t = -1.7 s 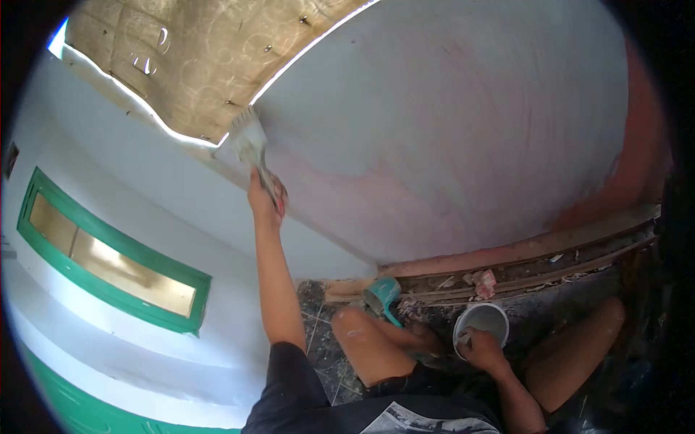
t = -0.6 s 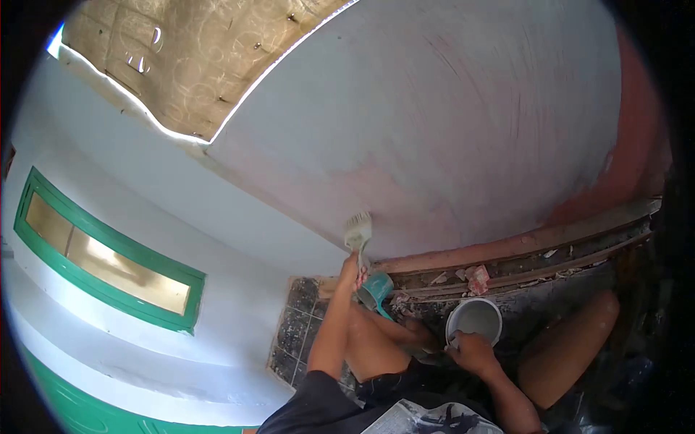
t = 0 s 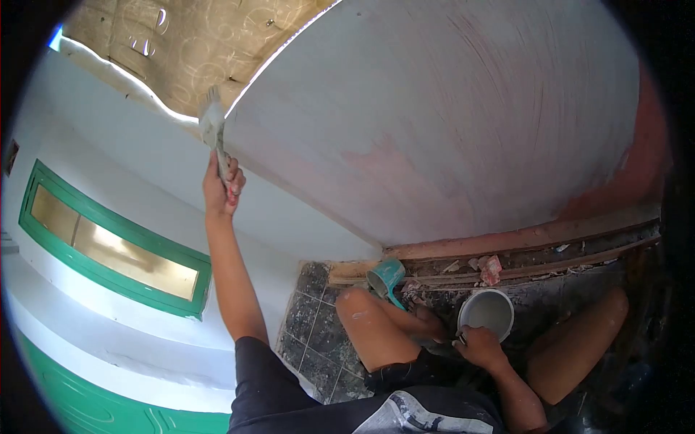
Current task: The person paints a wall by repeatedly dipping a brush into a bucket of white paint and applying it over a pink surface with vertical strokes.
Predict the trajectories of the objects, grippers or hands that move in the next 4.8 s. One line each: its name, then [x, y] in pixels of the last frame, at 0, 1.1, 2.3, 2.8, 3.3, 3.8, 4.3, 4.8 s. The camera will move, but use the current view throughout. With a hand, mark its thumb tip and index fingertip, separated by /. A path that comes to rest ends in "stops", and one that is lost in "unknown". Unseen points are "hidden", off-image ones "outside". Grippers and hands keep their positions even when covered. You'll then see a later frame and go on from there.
wide white paintbrush: [214, 127] [189, 136] [237, 172] [302, 193] [336, 197] [428, 242] [474, 270] [482, 312]
left hand: [220, 152]/[232, 163] [193, 158]/[203, 167] [241, 186]/[255, 194] [297, 208]/[311, 219] [333, 212]/[349, 227] [434, 262]/[449, 268] [456, 296]/[462, 294] [408, 271]/[412, 271]
right hand: [456, 345]/[463, 335] [455, 346]/[462, 337] [458, 347]/[466, 337] [457, 349]/[462, 340] [454, 346]/[459, 337] [466, 303]/[466, 296] [495, 294]/[501, 297] [491, 319]/[499, 314]

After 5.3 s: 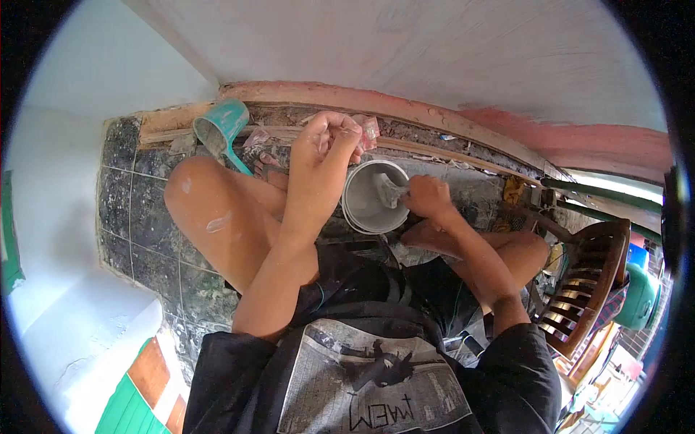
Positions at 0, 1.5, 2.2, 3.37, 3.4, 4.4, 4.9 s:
wide white paintbrush: [391, 192] [411, 215] [410, 216] hidden hidden hidden hidden
right hand: [406, 196]/[414, 191] [436, 230]/[439, 228] [437, 235]/[437, 226] [424, 197]/[410, 207] [420, 198]/[407, 208] [387, 237]/[386, 230] [393, 245]/[390, 233]

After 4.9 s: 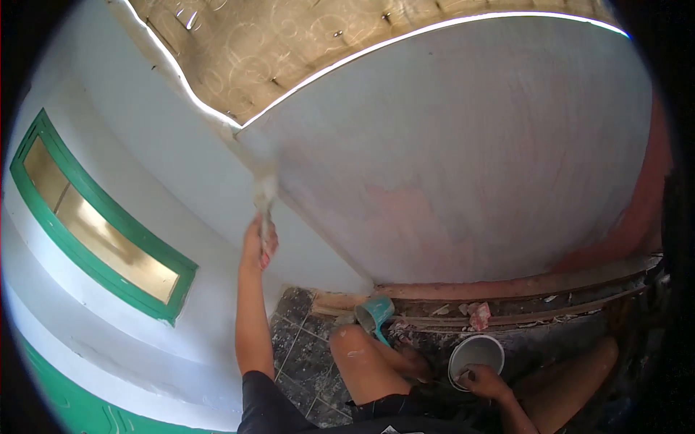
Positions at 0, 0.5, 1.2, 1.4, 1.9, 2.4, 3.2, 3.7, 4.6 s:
wide white paintbrush: [266, 195] [324, 212] [310, 186] [262, 127] [276, 147] [366, 254] [340, 213] [292, 193] [295, 206]
left hand: [257, 210]/[267, 221] [315, 225]/[326, 237] [299, 201]/[319, 222] [258, 151]/[279, 176] [275, 165]/[298, 189] [354, 257]/[360, 274] [336, 229]/[345, 249] [277, 201]/[281, 212] [282, 210]/[280, 223]
right hand: [458, 380]/[461, 375] [455, 380]/[458, 375] [457, 382]/[461, 375] [457, 380]/[459, 374] [457, 383]/[460, 377] [455, 389]/[458, 383] [454, 392]/[460, 386] stops

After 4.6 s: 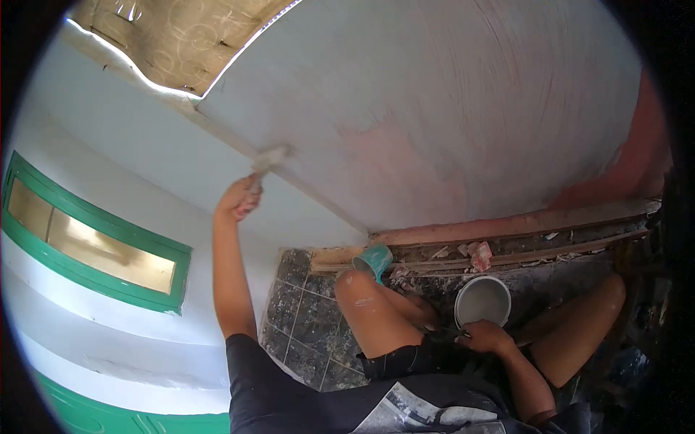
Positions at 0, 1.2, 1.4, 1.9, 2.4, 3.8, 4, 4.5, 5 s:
wide white paintbrush: [267, 164] [467, 218] [494, 236] [484, 300] [477, 302] [494, 319] [489, 317] [490, 320] [493, 325]
left hand: [254, 171]/[255, 185] [459, 238]/[464, 234] [490, 263]/[495, 257] [430, 260]/[422, 255] [420, 262]/[412, 260] [433, 276]/[424, 271] [438, 274]/[432, 270] [452, 287]/[444, 279] [460, 305]/[458, 304]
right hand: [458, 342]/[465, 335] [470, 279]/[468, 265] [484, 283]/[485, 277] [503, 314]/[507, 312] [479, 301]/[489, 299] [505, 338]/[509, 345] [501, 339]/[507, 345] [502, 346]/[509, 342] [505, 349]/[513, 347]

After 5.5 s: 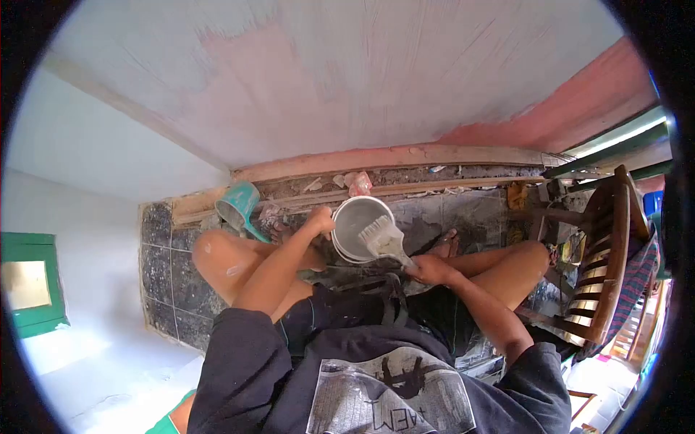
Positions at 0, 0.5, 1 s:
wide white paintbrush: [387, 242] [348, 200] [273, 125]
left hand: [334, 229]/[329, 222] [218, 129]/[217, 122] [161, 163]/[164, 162]
right hand: [406, 271]/[414, 269] [351, 238]/[349, 240] [274, 137]/[269, 147]

